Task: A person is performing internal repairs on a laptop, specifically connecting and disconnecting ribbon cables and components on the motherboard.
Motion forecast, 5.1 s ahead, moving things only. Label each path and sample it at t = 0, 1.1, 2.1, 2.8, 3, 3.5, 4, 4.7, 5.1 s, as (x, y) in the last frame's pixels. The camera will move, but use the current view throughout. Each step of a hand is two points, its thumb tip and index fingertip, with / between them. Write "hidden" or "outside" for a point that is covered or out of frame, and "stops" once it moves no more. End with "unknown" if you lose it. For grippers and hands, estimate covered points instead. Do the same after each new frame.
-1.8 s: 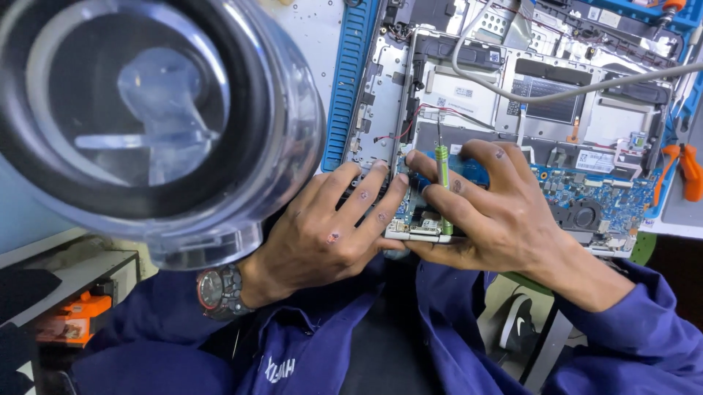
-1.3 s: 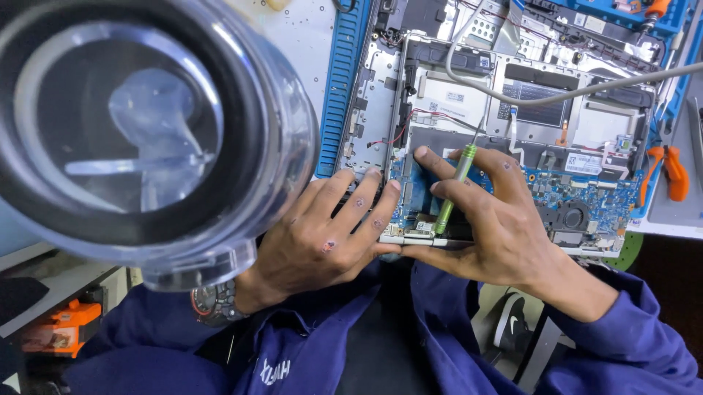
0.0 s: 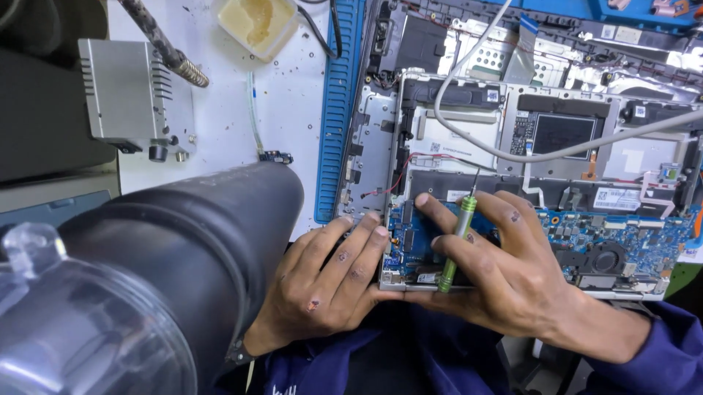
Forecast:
green precision screwdriver: (461, 230) (624, 331) (698, 298) (675, 257) (664, 256) (666, 256) (495, 248) (522, 239) (525, 234)
open silver laptop chassis with blue motherboard: (544, 192) (525, 203) (547, 201) (551, 190) (530, 191) (543, 203) (546, 189) (541, 183) (539, 176)
left hand: (404, 297)/(382, 232) (406, 296)/(402, 244) (530, 301)/(567, 229) (550, 304)/(572, 236) (535, 292)/(560, 234) (462, 284)/(471, 236) (460, 273)/(467, 226) (466, 251)/(477, 215) (483, 234)/(487, 197)
right hand: (404, 298)/(447, 246) (570, 324)/(584, 303) (617, 318)/(681, 297) (574, 309)/(658, 247) (590, 298)/(642, 248) (570, 303)/(639, 245) (458, 299)/(471, 247) (482, 277)/(491, 241) (484, 275)/(497, 239)

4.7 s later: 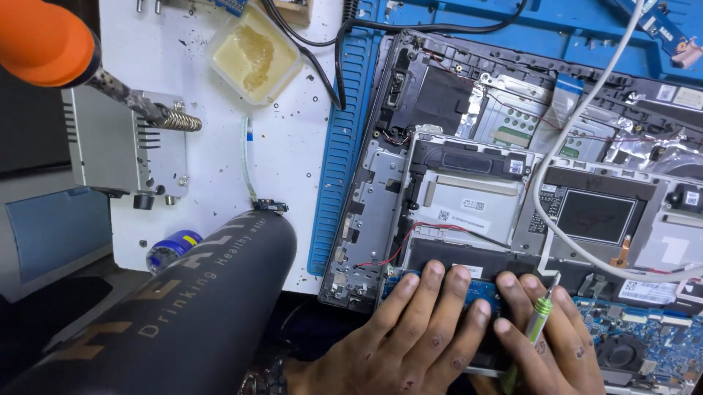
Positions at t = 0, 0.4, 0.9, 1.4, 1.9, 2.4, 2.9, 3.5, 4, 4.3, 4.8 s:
green precision screwdriver: (535, 327) (539, 322) (569, 333) (566, 328) (562, 331) (579, 331) (581, 335) (563, 330) (559, 331) (570, 346) (534, 362)
open silver laptop chassis with blue motherboard: (566, 274) (564, 266) (555, 272) (558, 269) (560, 272) (567, 265) (577, 267) (574, 269) (566, 269) (567, 267) (575, 262)
left hand: (467, 348)/(485, 305) (489, 336)/(499, 289) (520, 366)/(500, 279) (481, 290)/(503, 283) (486, 356)/(506, 296) (488, 335)/(508, 295) (495, 323)/(513, 291) (495, 375)/(512, 335) (436, 373)/(393, 285) (433, 363)/(393, 279) (433, 362)/(396, 275)
right hand: (484, 362)/(499, 321) (486, 360)/(507, 320) (474, 377)/(540, 322) (485, 370)/(540, 324) (470, 376)/(536, 327) (538, 343)/(558, 294) (544, 360)/(568, 298) (507, 365)/(531, 335) (491, 370)/(523, 348) (537, 361)/(556, 303) (471, 372)/(505, 379)

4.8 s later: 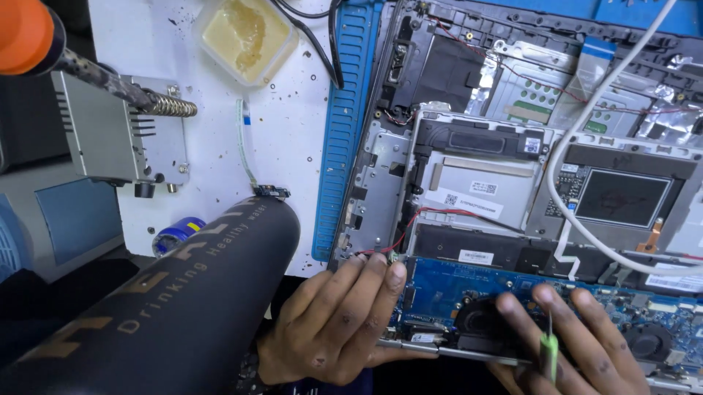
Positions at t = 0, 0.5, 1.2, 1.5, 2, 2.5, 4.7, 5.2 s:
green precision screwdriver: (548, 357) (538, 343) (530, 345) (520, 346) (525, 356) (528, 362) (529, 375) (533, 375)
open silver laptop chassis with blue motherboard: (593, 255) (587, 279) (606, 319) (591, 307) (564, 271) (575, 286) (607, 328) (614, 327)
left hand: (439, 358)/(400, 271) outside/(391, 318) (402, 340)/(400, 335) (380, 330)/(399, 335) (375, 293)/(373, 279) (383, 310)/(387, 297) unknown
right hand: (481, 365)/(517, 373) (492, 380)/(520, 368) (483, 389)/(509, 369) (500, 383)/(508, 363) outside/(512, 380) outside/(521, 388) outside/(521, 393) outside/(523, 394)

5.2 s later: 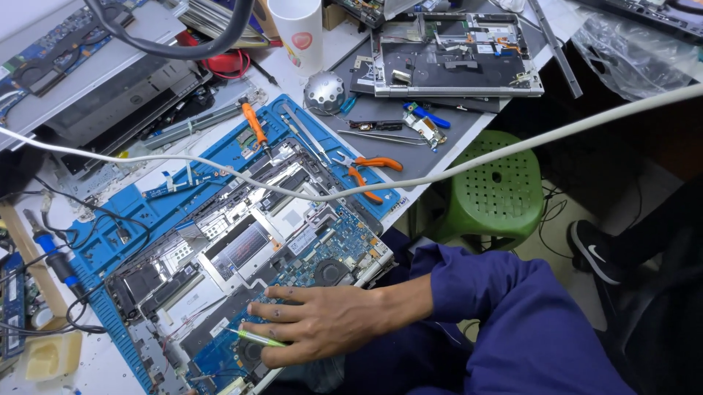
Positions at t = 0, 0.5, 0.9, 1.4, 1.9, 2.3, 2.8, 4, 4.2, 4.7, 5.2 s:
open silver laptop chassis with blue motherboard: (260, 283) (265, 281) (255, 279) (256, 284) (246, 285) (234, 283) (235, 282) (241, 277) stops
right hand: (278, 360)/(272, 351) (270, 361)/(266, 354) (264, 360)/(262, 351) (277, 354)/(268, 352) (268, 354)/(264, 351) (263, 353)/(263, 347) (264, 353)/(256, 350) (266, 352)/(263, 344) stops

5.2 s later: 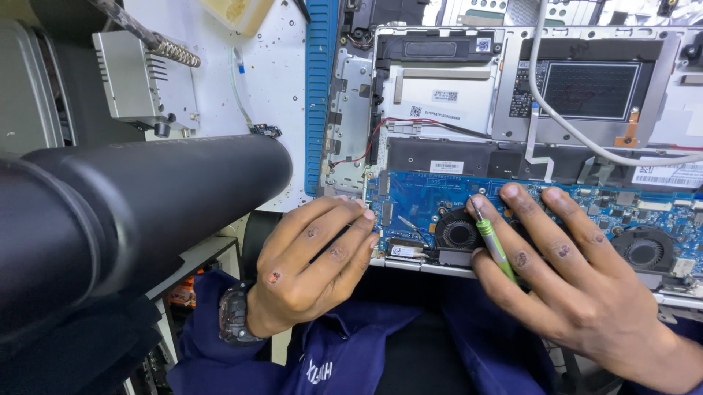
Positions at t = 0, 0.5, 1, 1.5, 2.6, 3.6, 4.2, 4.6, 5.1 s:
green precision screwdriver: (493, 245) (493, 246) (493, 245) (494, 241) (494, 253) (494, 260) (495, 259) stops
open silver laptop chassis with blue motherboard: (562, 162) (558, 160) (556, 164) (554, 170) (553, 184) (566, 192) (568, 184) stops
left hand: (374, 227)/(370, 222) (366, 225)/(373, 218) (342, 226)/(370, 217) (357, 260)/(367, 252) (377, 272)/(364, 270) (401, 290)/(400, 289) (421, 292)/(407, 262) (410, 257)/(415, 247) (404, 261)/(408, 257)
right hand: (480, 261)/(482, 253) (480, 262)/(479, 253) (481, 263)/(478, 251) (482, 270)/(479, 259) (460, 283)/(476, 266) (459, 294)/(476, 270) stops

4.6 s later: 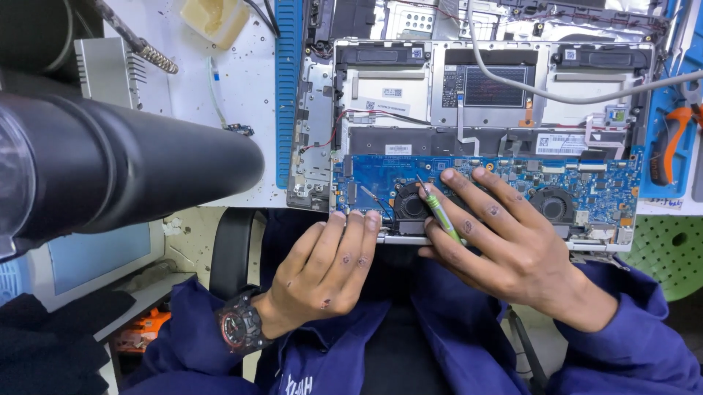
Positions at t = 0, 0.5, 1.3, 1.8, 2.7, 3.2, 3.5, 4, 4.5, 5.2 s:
green precision screwdriver: (440, 216) (442, 214) (445, 223) (440, 221) (443, 225) (442, 224) (432, 221) (438, 223) (436, 222) outside
open silver laptop chassis with blue motherboard: (485, 140) (485, 142) (484, 150) (481, 155) (490, 149) (474, 145) (446, 137) (479, 147) (486, 160) (475, 176)
left hand: (370, 223)/(374, 212) (366, 227)/(369, 220) (370, 235)/(381, 229) (364, 240)/(373, 227) (369, 256)/(376, 219) (348, 236)/(353, 212) (334, 209)/(332, 195) (353, 242)/(363, 220) (355, 244)/(369, 228) (349, 252)/(364, 234)
right hand: (418, 249)/(429, 224) (417, 251)/(428, 225) (428, 254)/(445, 239) (425, 260)/(435, 236) (432, 261)/(440, 239) (430, 266)/(439, 243) (424, 259)/(433, 241) (428, 261)/(435, 240) (421, 265)/(430, 243) outside

